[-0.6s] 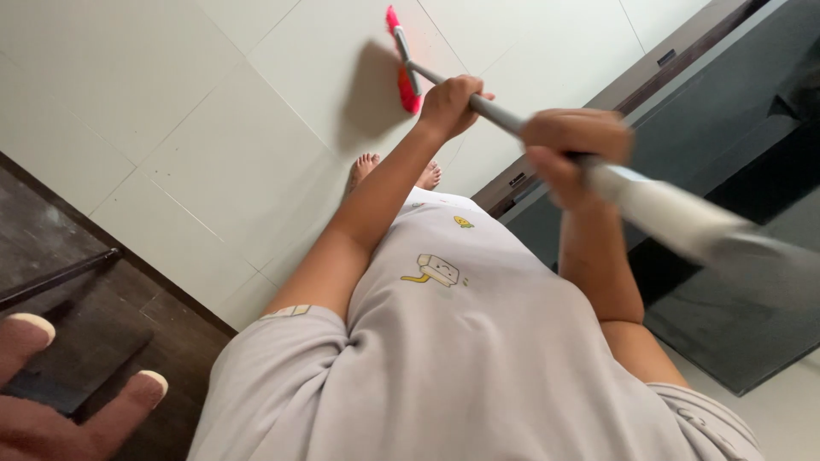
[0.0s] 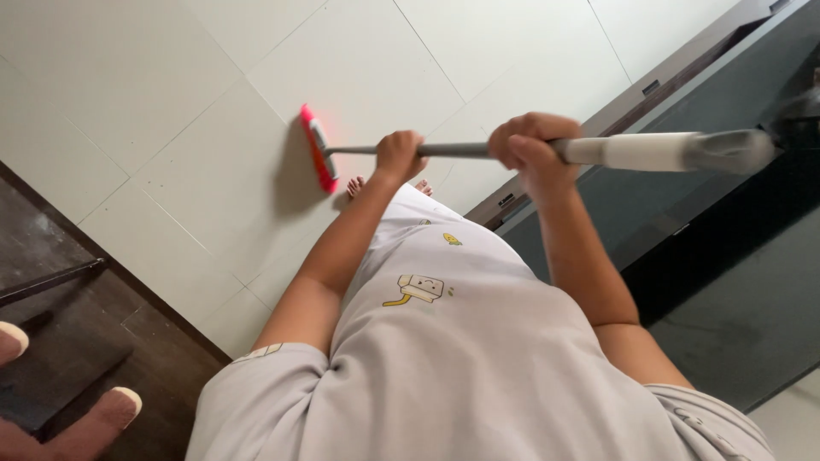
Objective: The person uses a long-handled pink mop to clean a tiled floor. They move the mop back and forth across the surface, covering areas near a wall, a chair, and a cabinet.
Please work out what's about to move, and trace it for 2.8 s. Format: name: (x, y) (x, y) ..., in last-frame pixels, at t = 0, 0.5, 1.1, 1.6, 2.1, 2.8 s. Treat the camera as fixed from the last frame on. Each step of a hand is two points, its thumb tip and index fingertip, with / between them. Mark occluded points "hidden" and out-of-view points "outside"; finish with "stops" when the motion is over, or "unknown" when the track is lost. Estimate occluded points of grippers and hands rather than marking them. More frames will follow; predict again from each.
long-handled pink mop: (433, 150) (471, 121) (342, 130) (340, 68) (269, 91) (310, 28)
left hand: (421, 152)/(419, 155) (490, 110)/(474, 115) (342, 135)/(346, 140) (381, 63)/(383, 76) (286, 107)/(287, 113) (356, 33)/(352, 44)
right hand: (505, 141)/(527, 165) (472, 167)/(504, 190) (385, 104)/(416, 127) (293, 81)/(333, 104) (305, 36)/(330, 54) (263, 10)/(308, 48)

